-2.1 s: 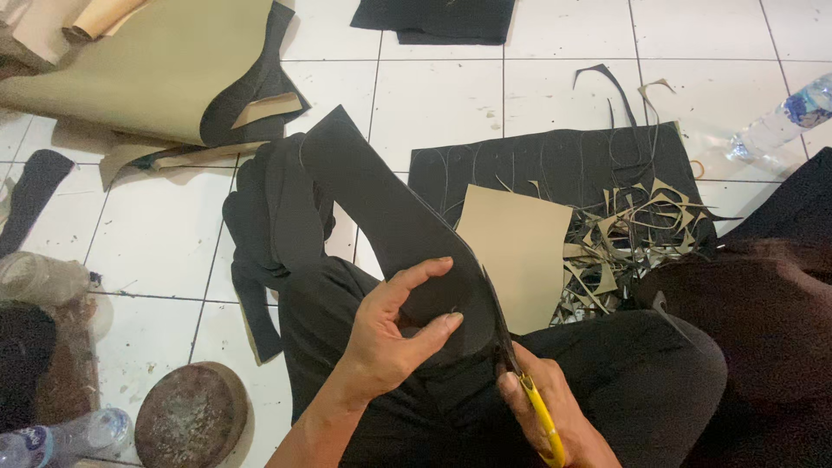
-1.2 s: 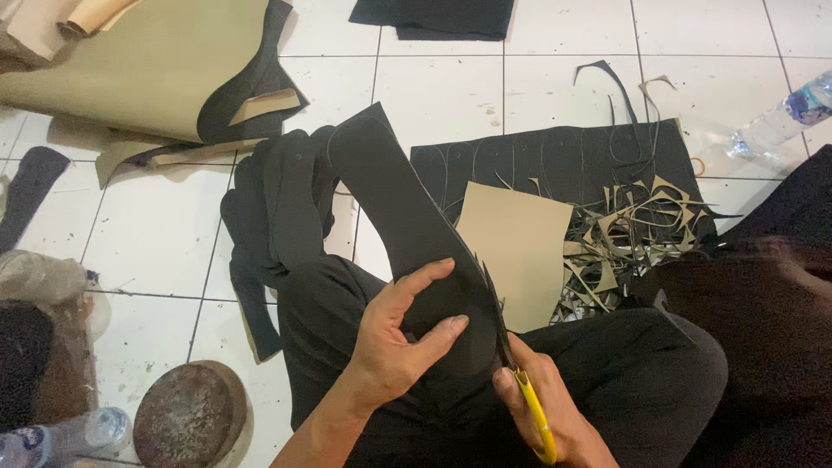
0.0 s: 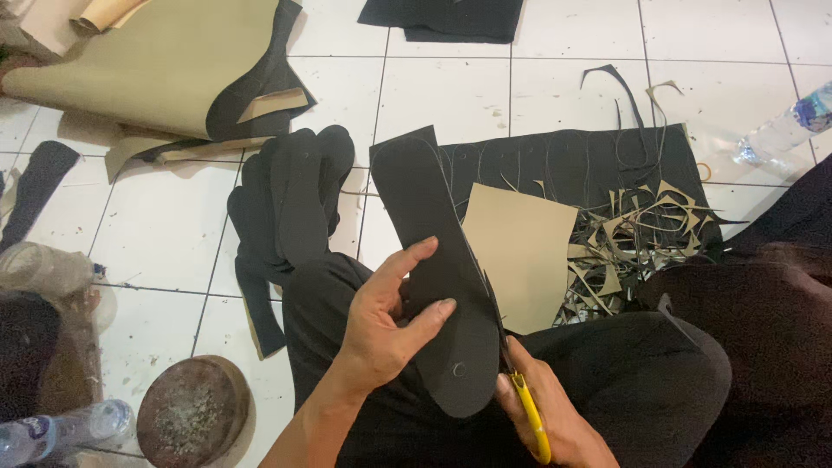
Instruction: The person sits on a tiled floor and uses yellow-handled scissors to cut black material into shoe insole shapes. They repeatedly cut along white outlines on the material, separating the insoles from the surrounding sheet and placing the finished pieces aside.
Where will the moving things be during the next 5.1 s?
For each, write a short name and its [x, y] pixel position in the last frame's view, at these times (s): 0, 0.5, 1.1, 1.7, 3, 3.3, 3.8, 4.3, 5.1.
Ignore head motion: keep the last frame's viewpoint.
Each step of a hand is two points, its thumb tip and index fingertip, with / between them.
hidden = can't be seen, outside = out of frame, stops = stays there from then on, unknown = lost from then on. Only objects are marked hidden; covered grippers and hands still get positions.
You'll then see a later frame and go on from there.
yellow-handled scissors: [511, 367] [509, 365] [524, 378] [530, 389] [524, 365] [531, 351] [534, 351] [538, 353] [545, 361]
black insole: [438, 270] [445, 284] [464, 303] [476, 337] [483, 366] [486, 383] [466, 381] [434, 379] [389, 371]
left hand: [449, 311]/[440, 251] [453, 318]/[444, 256] [469, 334]/[464, 268] [476, 311]/[472, 251] [483, 318]/[479, 268] [497, 339]/[502, 289] [484, 341]/[498, 289] [471, 339]/[492, 295] [444, 337]/[481, 302]
right hand: [492, 378]/[477, 362] [492, 379]/[478, 374] [490, 368]/[474, 360] [481, 383]/[476, 335] [501, 382]/[485, 348] [514, 351]/[491, 311] [520, 357]/[495, 328] [524, 367]/[532, 380] [532, 377]/[554, 392]

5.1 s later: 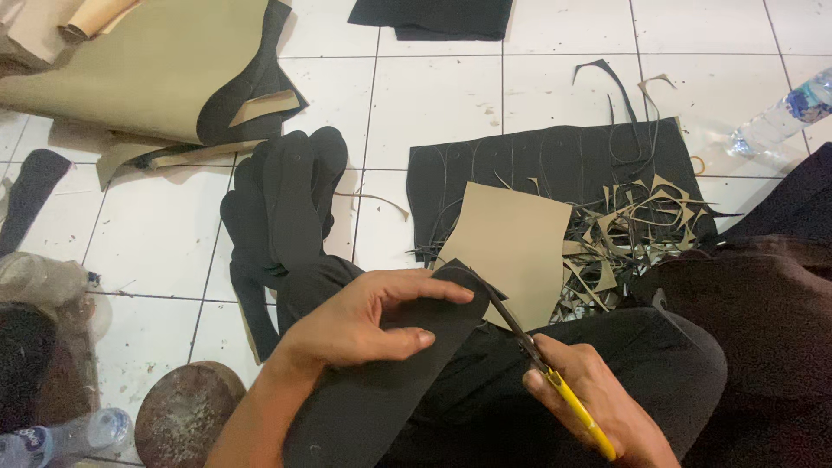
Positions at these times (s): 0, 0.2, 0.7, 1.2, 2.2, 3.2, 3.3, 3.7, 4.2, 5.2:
yellow-handled scissors: [539, 361] [541, 344] [515, 352] [526, 351] [501, 354] [521, 349] [522, 349] [525, 351] [534, 356] [570, 319]
black insole: [380, 377] [387, 339] [370, 335] [370, 317] [409, 253] [409, 240] [409, 236] [413, 231] [414, 226] [391, 224]
left hand: [435, 342]/[471, 305] [377, 278]/[436, 236] [482, 310]/[486, 299] [483, 303]/[490, 338] [473, 291]/[455, 265] [479, 302]/[469, 269] [475, 303]/[466, 268] [471, 303]/[466, 267] [462, 307]/[464, 275] [408, 297]/[418, 275]
right hand: [526, 377]/[548, 392] [528, 356]/[530, 373] [501, 367]/[483, 344] [514, 361]/[486, 340] [483, 362]/[480, 375] [507, 355]/[497, 360] [507, 358]/[505, 370] [512, 361]/[504, 364] [519, 371]/[535, 384] [558, 321]/[555, 360]

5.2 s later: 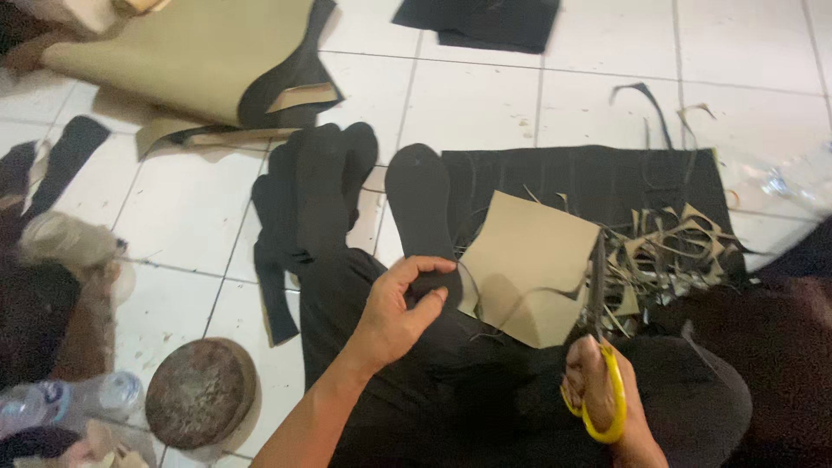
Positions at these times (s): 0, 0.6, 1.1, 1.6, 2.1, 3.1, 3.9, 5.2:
yellow-handled scissors: [597, 338] [570, 325] [566, 323] [604, 317] [629, 326] [623, 364] [638, 340] [664, 319]
black insole: [424, 224] [311, 197] [310, 189] stops
black outlined sheet with tan backing: [530, 266] [530, 266] [530, 266] [530, 266] [545, 258] [562, 276] [516, 260] [513, 248]
left hand: [443, 297]/[454, 276] [315, 266]/[308, 248] [414, 271]/[405, 259] [487, 285]/[460, 251] [505, 281]/[501, 282] [537, 374]/[510, 321] [439, 305]/[445, 279] [370, 201]/[428, 213]
right hand: [585, 339]/[576, 377] [562, 329]/[551, 362] [551, 328]/[546, 356] [569, 325]/[577, 335] [598, 330]/[595, 341] [572, 346]/[569, 333] [604, 333]/[608, 306] [603, 339]/[634, 339]

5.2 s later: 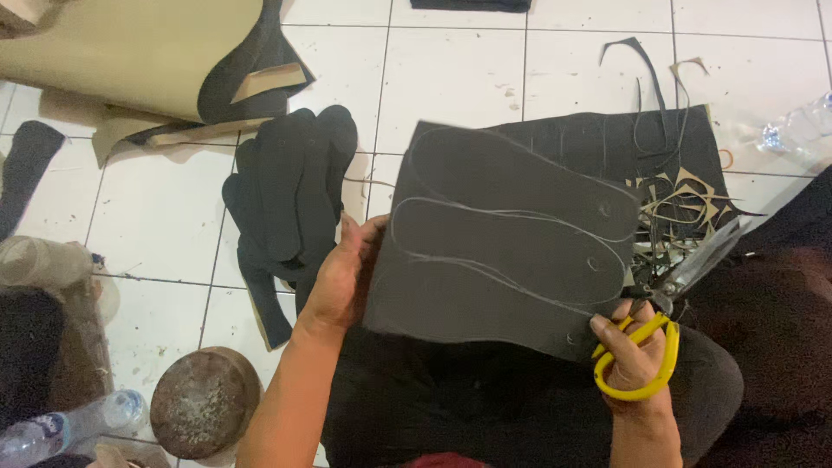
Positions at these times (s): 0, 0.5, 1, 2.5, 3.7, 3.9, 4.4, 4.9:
yellow-handled scissors: [660, 309] [643, 300] [600, 350] [523, 368] [510, 372] stops
black outlined sheet with tan backing: [504, 241] [478, 334] [445, 202] [494, 212] [496, 236] [498, 240] [484, 237] [505, 245]
left hand: [347, 225]/[412, 226] [411, 325]/[433, 254] [417, 259]/[409, 206] [452, 299]/[439, 239] [438, 294]/[430, 228] [434, 297]/[431, 229] [437, 300]/[455, 249] [450, 310]/[459, 243]
right hand: [600, 332]/[631, 330] [597, 332]/[611, 316] [603, 343]/[582, 345] [510, 384]/[505, 389] [499, 392]/[507, 405] [502, 393]/[528, 408] [500, 400]/[492, 415] [498, 397]/[499, 352]

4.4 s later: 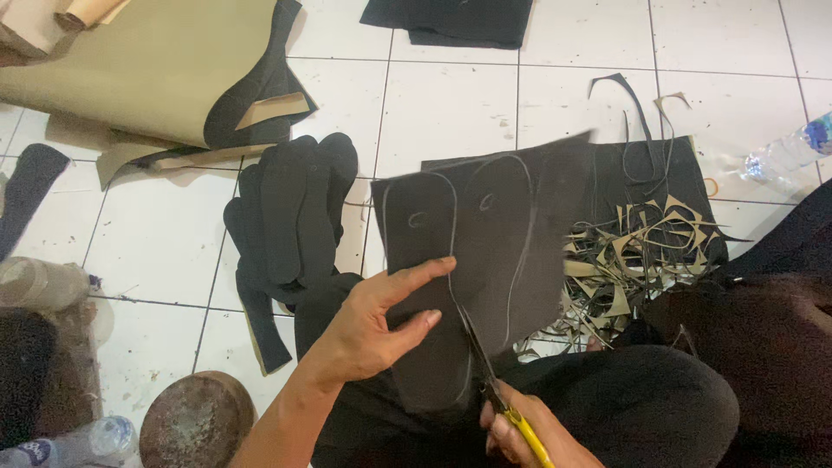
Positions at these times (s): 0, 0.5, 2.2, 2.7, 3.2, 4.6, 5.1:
yellow-handled scissors: [497, 394] [501, 393] hidden hidden hidden [520, 379] [517, 372]
black outlined sheet with tan backing: [478, 260] [499, 268] [501, 264] [496, 271] [523, 274] [549, 257] [549, 257]
left hand: [435, 321]/[451, 271] [447, 331]/[455, 266] [459, 320]/[461, 255] [449, 301]/[441, 242] [469, 323]/[462, 264] [482, 341]/[491, 298] [481, 341]/[493, 298]
right hand: [496, 422]/[489, 438] [494, 419]/[495, 373] unknown

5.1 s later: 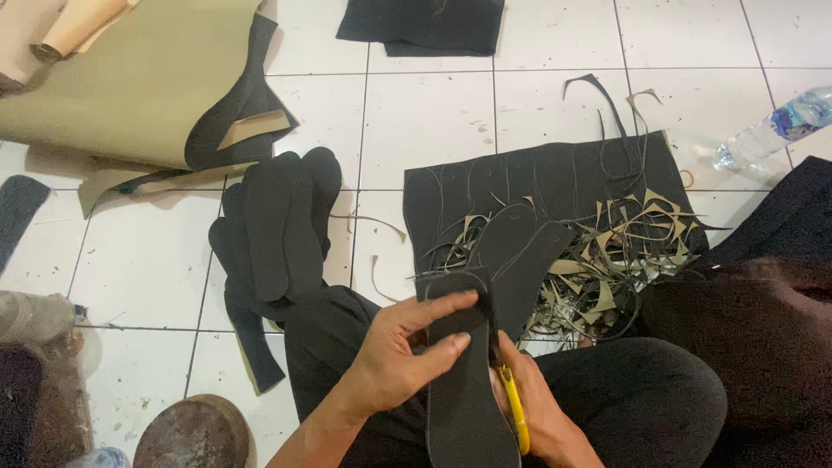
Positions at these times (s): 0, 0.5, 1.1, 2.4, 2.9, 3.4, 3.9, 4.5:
yellow-handled scissors: [504, 372] [512, 364] [522, 371] [533, 354] [543, 334] [519, 372] stops
black insole with white outline: [463, 380] [448, 387] [409, 397] [474, 348] [466, 294] [437, 280] [430, 276] [428, 265]
left hand: [464, 343]/[474, 300] [458, 350]/[472, 309] [441, 351]/[466, 315] [453, 365]/[478, 363] [498, 327]/[500, 296] [505, 319]/[492, 278] [508, 323]/[495, 277] [496, 319]/[492, 277]
right hand: [484, 371]/[472, 331] [495, 370]/[498, 378] [505, 380]/[521, 386] [519, 353]/[519, 370] [512, 342]/[511, 364] [504, 381]/[490, 326] [507, 372]/[489, 340] [506, 376]/[498, 373]

